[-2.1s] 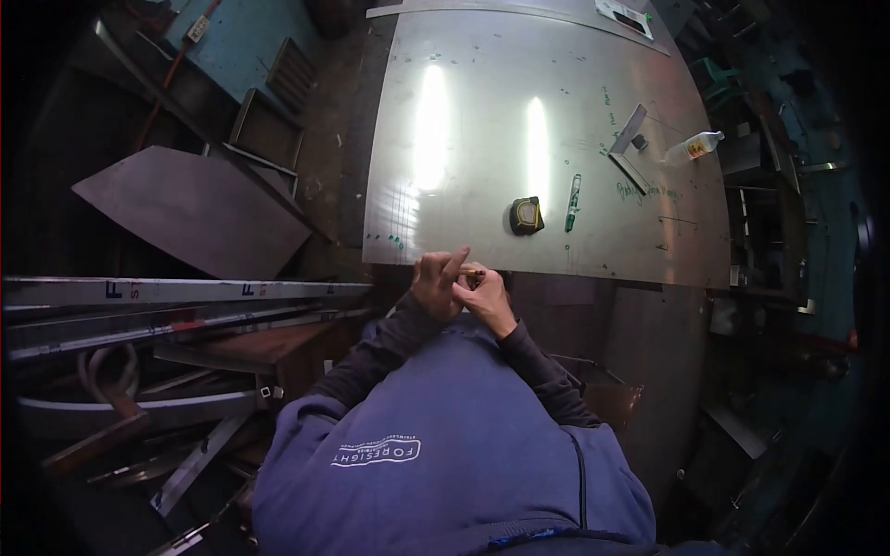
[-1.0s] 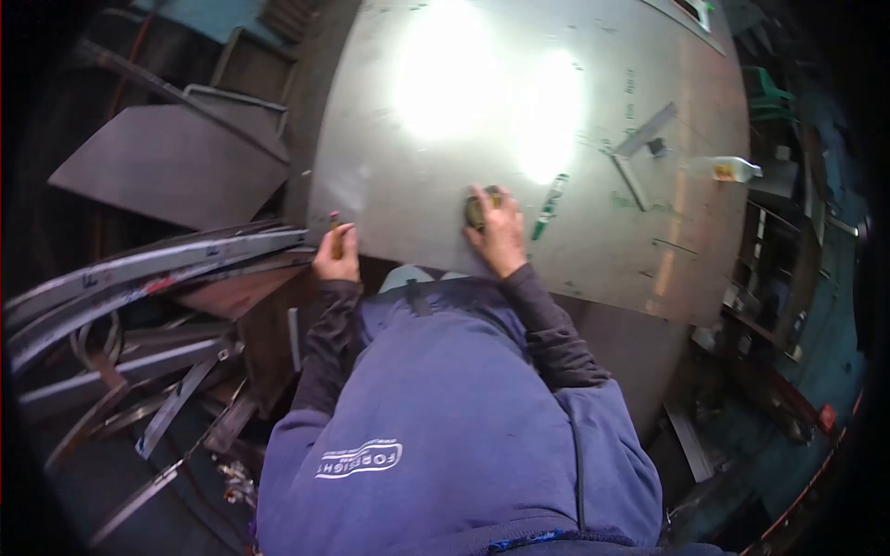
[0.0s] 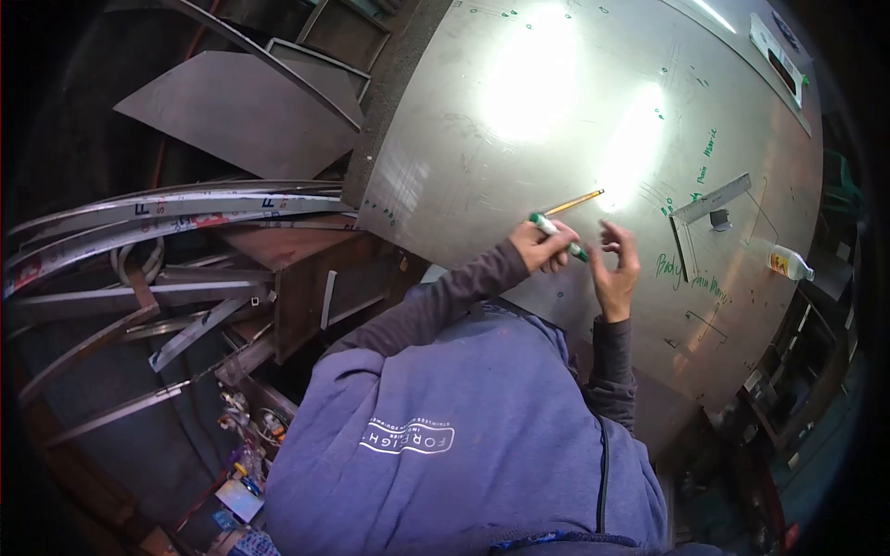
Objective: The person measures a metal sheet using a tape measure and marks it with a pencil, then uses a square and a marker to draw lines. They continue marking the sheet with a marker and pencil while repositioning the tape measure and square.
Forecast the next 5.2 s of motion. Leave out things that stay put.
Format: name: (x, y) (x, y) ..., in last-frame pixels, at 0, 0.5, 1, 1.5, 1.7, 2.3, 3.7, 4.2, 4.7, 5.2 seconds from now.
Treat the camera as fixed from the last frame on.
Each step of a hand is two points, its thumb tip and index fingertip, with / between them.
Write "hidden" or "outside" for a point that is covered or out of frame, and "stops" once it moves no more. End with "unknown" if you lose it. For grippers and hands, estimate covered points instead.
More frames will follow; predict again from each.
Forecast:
yellow pencil: (573, 203) (573, 203) (516, 169) (377, 295) (364, 300) (387, 332) (437, 360) (434, 364) stops
green and white marker: (559, 238) (393, 164) (323, 167) (354, 259) (348, 262) (291, 110) (368, 209) (387, 210) (408, 217) (413, 220)
left hand: (568, 232)/(574, 238) (410, 166)/(425, 173) (340, 154)/(358, 160) (368, 280)/(364, 280) (363, 286)/(357, 287) (324, 96)/(326, 108) (400, 214)/(389, 207) (419, 219)/(410, 210) (435, 224)/(425, 216) (442, 227)/(433, 218)
right hand: (592, 241)/(604, 218) (500, 183)/(531, 160) (508, 188)/(520, 180) (359, 293)/(362, 284) (349, 296)/(352, 289) (379, 324)/(389, 330) (433, 353)/(428, 355) (432, 356)/(426, 358) (422, 360)/(415, 361) (429, 362)/(421, 362)

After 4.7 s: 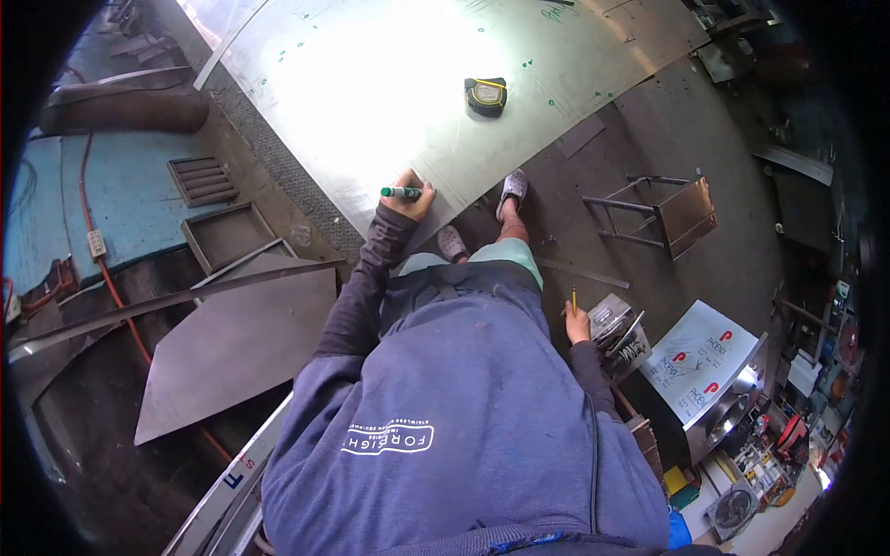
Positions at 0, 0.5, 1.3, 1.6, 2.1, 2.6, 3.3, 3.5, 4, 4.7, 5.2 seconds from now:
yellow pencil: (574, 302) (580, 296) (575, 298) (576, 300) (578, 283) (491, 180) (566, 22) outside (499, 152) (485, 182) (506, 203)
black and yellow tape measure: (485, 96) (485, 96) (485, 96) (485, 96) (485, 96) (485, 96) (485, 96) (485, 96) (485, 96) (523, 156) (542, 191)
green and white marker: (405, 192) (409, 184) (418, 181) (420, 183) (394, 181) (418, 188) (534, 25) outside stops
left hand: (429, 184)/(416, 190) (435, 175)/(422, 182) (444, 175)/(430, 180) (446, 175)/(433, 181) (421, 166)/(411, 170) (423, 162)/(429, 183) (535, 111)/(527, 107) (522, 130)/(516, 131) (487, 144)/(500, 138) (508, 167)/(495, 166) (536, 199)/(523, 202)
right hand: (567, 299)/(565, 311) (572, 291)/(568, 303) (568, 295)/(564, 306) (568, 296)/(564, 307) (569, 283)/(565, 294) (477, 197)/(475, 190) (557, 27)/(562, 45) (554, 1)/(556, 2) (526, 136)/(486, 99) (534, 175)/(485, 138) (547, 214)/(506, 181)

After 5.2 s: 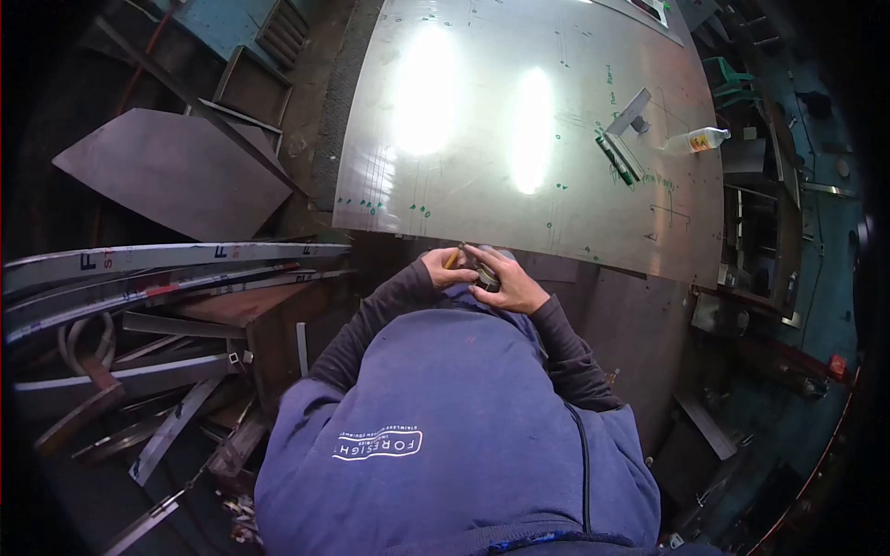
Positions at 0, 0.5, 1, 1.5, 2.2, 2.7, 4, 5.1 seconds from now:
yellow pencil: (452, 259) (354, 179) (356, 178) (399, 182) (404, 173) (400, 169) (407, 171) (405, 175)
black and yellow tape measure: (484, 274) (567, 223) (514, 205) (524, 207) (525, 206) (519, 206) (502, 200) (501, 202)
left hand: (475, 275)/(464, 269) (380, 183)/(358, 185) (377, 185)/(355, 182) (405, 190)/(397, 181) (408, 192)/(401, 182) (404, 189)/(395, 181) (408, 193)/(404, 183) (409, 195)/(402, 181)
right hand: (472, 290)/(467, 243) (565, 234)/(563, 207) (505, 201)/(506, 198) (516, 203)/(518, 201) (515, 202)/(516, 199) (514, 206)/(518, 200) (493, 201)/(491, 197) (494, 203)/(493, 199)

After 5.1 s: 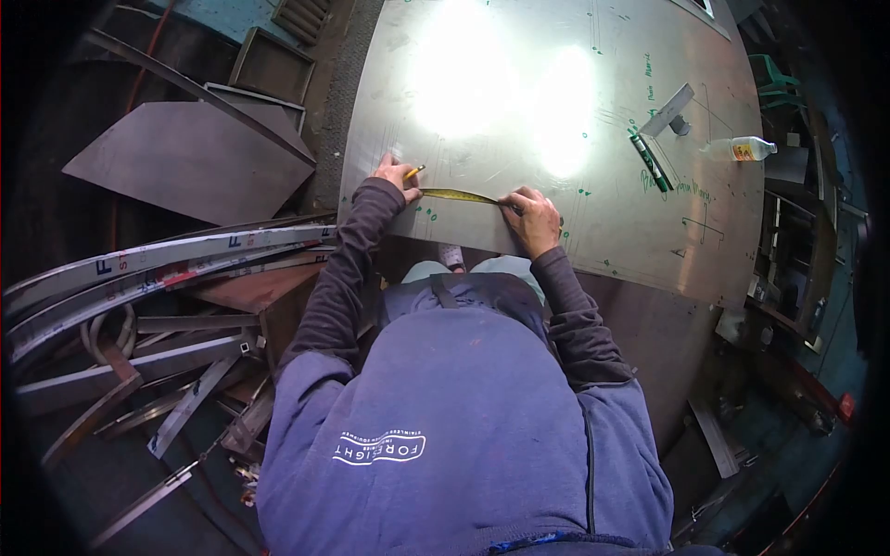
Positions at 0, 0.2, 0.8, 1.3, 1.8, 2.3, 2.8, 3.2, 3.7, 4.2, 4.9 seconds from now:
yellow pencil: (413, 172) (413, 176) (376, 165) (410, 204) (417, 217) (421, 219) (422, 220) (419, 218) (410, 219) (411, 205) (411, 205)
black and yellow tape measure: (515, 207) (514, 207) (515, 208) (514, 210) (514, 210) (514, 209) (515, 209) (514, 209) (523, 212) (520, 211) (539, 214)
left hand: (416, 194)/(409, 179) (415, 194)/(410, 180) (392, 153)/(398, 154) (432, 193)/(421, 192) (437, 203)/(429, 200) (435, 205)/(428, 201) (436, 205)/(429, 202) (435, 205)/(427, 202) (431, 207)/(422, 204) (433, 192)/(426, 186) (433, 192)/(423, 188)
right hand: (505, 208)/(505, 204) (505, 208)/(504, 204) (504, 208)/(504, 204) (505, 207)/(504, 204) (505, 207)/(504, 204) (504, 207)/(505, 203) (504, 208)/(505, 203) (505, 207)/(504, 204) (512, 209)/(514, 206) (509, 209)/(511, 206) (527, 213)/(529, 208)

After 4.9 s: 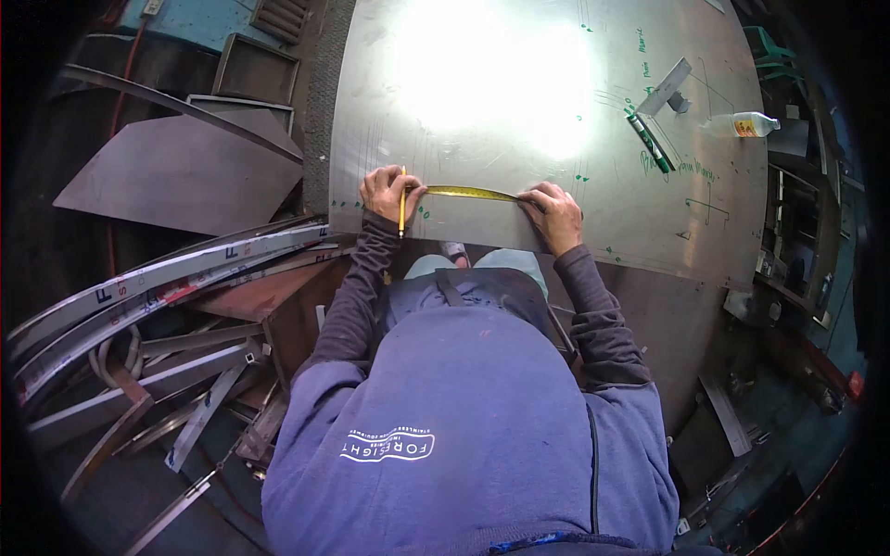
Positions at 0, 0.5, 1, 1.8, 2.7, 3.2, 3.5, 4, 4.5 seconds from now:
yellow pencil: (402, 204) (402, 208) (446, 225) (455, 227) (452, 225) (462, 226) (463, 227) (367, 200) (376, 198)
left hand: (424, 188)/(413, 186) (421, 185)/(414, 178) (461, 209)/(450, 207) (469, 205)/(460, 205) (470, 207)/(460, 206) (477, 205)/(468, 206) (477, 206)/(468, 206) (378, 168)/(375, 167) (397, 179)/(390, 165)

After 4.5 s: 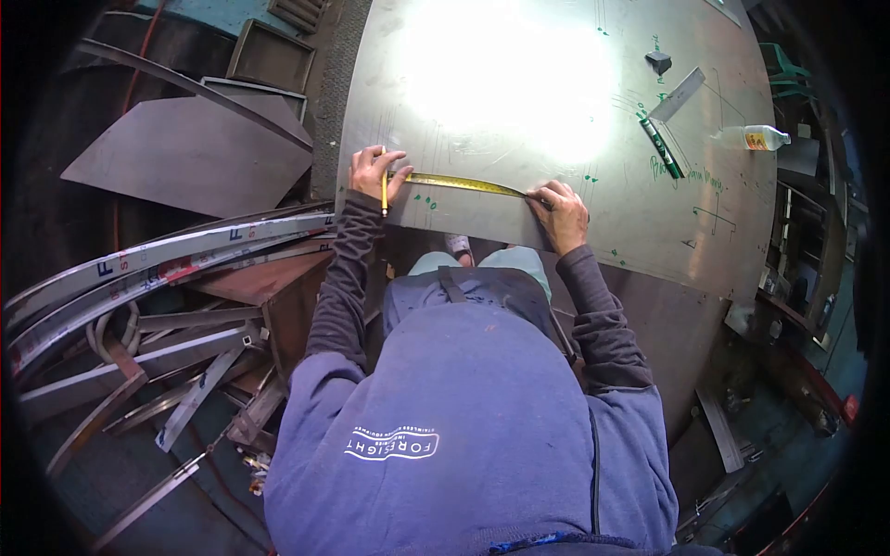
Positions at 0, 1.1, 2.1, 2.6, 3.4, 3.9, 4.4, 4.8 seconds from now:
yellow pencil: (384, 186) (417, 189) (375, 211) (386, 240) (422, 240) (449, 225) (465, 219) (472, 221)
left hand: (406, 169)/(400, 154) (443, 183)/(430, 174) (383, 180)/(377, 178) (394, 212)/(388, 208) (439, 215)/(430, 217) (469, 209)/(458, 208) (481, 204)/(474, 200) (485, 205)/(479, 203)

